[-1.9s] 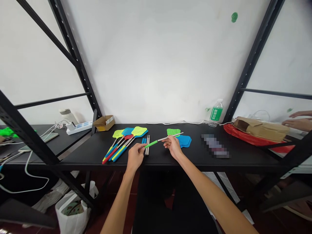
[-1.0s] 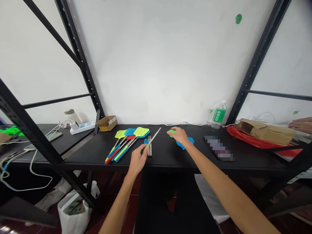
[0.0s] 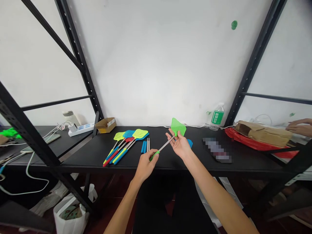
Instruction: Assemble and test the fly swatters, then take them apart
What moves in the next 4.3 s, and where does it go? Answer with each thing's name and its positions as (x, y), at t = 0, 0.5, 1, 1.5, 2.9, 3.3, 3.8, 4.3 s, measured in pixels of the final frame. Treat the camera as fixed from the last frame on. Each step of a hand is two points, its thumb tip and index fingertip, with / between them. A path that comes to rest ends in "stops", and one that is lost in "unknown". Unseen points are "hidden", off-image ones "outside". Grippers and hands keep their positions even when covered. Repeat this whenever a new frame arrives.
green swatter handle grip: (154, 155) (154, 157) (151, 159) (139, 153) (118, 160) stops
metal telescopic rod: (167, 144) (169, 145) (168, 144) (152, 140) (128, 147) stops
green swatter head: (178, 127) (181, 127) (183, 128) (165, 126) (135, 134) stops
blue swatter handle grip: (143, 148) (143, 148) (143, 148) hidden (143, 143) (155, 148) (157, 149) (151, 149)
metal telescopic rod: (149, 144) (149, 144) (149, 144) (149, 144) (170, 141) (174, 140) (172, 138) (161, 138)
blue swatter head: (189, 143) (189, 143) (189, 143) (189, 143) (189, 143) (189, 143) (189, 143) (179, 142)
left hand: (159, 153)/(160, 154) (160, 155)/(163, 156) (160, 154)/(164, 155) (146, 149)/(147, 147) (137, 149)/(139, 146) (147, 151)/(151, 149) (151, 152)/(155, 147) (151, 150)/(154, 148)
right hand: (178, 131)/(174, 131) (180, 131)/(175, 132) (180, 132)/(175, 132) (163, 141)/(164, 141) (167, 142)/(167, 144) (169, 140)/(169, 143) (164, 142)/(164, 143) (175, 141)/(176, 135)

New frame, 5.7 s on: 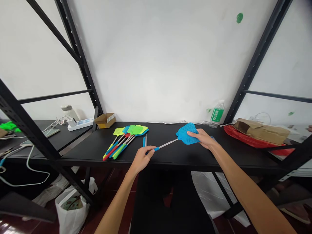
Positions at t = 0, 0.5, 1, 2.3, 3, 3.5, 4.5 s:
blue swatter handle grip: (155, 150) (154, 150) (154, 150) (119, 151) stops
metal telescopic rod: (168, 143) (168, 140) (167, 144) (127, 138) stops
blue swatter head: (188, 133) (189, 130) (186, 134) (132, 128) stops
blue swatter handle grip: (144, 142) (144, 142) (144, 142) (154, 145) (159, 144) (160, 146) (164, 148)
metal telescopic rod: (146, 140) (146, 140) (146, 140) hidden (173, 140) (176, 140) (177, 142)
right hand: (187, 133)/(186, 134) (188, 129)/(187, 131) (184, 133)/(184, 136) (159, 144)/(159, 145) (173, 135)/(175, 135) (178, 135)/(180, 135) (177, 136)/(178, 135)

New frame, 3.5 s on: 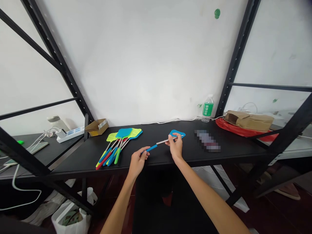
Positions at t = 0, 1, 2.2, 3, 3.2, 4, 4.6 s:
blue swatter handle grip: (151, 149) (154, 150) (153, 152) (153, 154) (153, 154) stops
metal telescopic rod: (166, 140) (167, 142) (164, 142) (165, 146) (165, 147) (163, 148) (161, 146)
left hand: (147, 151)/(150, 147) (149, 150)/(153, 150) (150, 152)/(155, 149) (150, 153)/(155, 152) (150, 154)/(155, 152) (152, 153)/(156, 152) (157, 156)/(158, 154)
right hand: (170, 135)/(172, 135) (169, 136)/(171, 134) (181, 134)/(181, 134) (183, 135)/(182, 134) (184, 137)/(182, 135) (182, 138)/(182, 140) (165, 141)/(161, 144)

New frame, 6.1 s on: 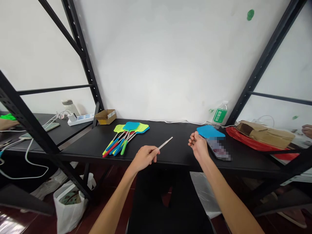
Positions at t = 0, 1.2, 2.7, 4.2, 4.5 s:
metal telescopic rod: (165, 143) (180, 144) (179, 148) (175, 142) (173, 141)
blue swatter head: (210, 132) (205, 132) (199, 135) (227, 137) (230, 139)
left hand: (159, 149)/(160, 157) (172, 151)/(176, 158) (172, 153)/(174, 162) (150, 146)/(151, 146) (143, 142)/(146, 140)
right hand: (192, 130)/(190, 135) (200, 135)/(198, 133) (189, 143)/(184, 143) (202, 134)/(197, 139) (196, 136)/(190, 138)

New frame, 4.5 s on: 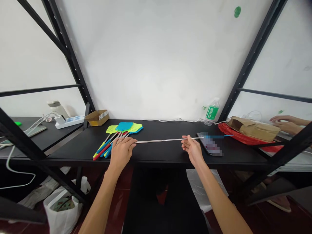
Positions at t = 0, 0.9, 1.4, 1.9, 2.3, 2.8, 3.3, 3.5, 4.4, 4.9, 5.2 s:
blue swatter head: (220, 136) (210, 139) stops

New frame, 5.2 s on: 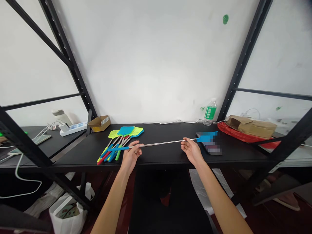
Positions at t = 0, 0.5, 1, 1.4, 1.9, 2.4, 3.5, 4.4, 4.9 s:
blue swatter handle grip: (118, 149) (119, 149) (119, 149) (119, 149) (119, 150) (120, 153) (118, 147) (117, 146) (111, 152)
left hand: (139, 145)/(139, 142) (139, 144)/(139, 142) (139, 145)/(139, 141) (139, 145)/(139, 142) (139, 144)/(140, 146) (138, 142)/(138, 152) (138, 144)/(137, 147) (136, 143)/(136, 145) (130, 141)/(129, 155)

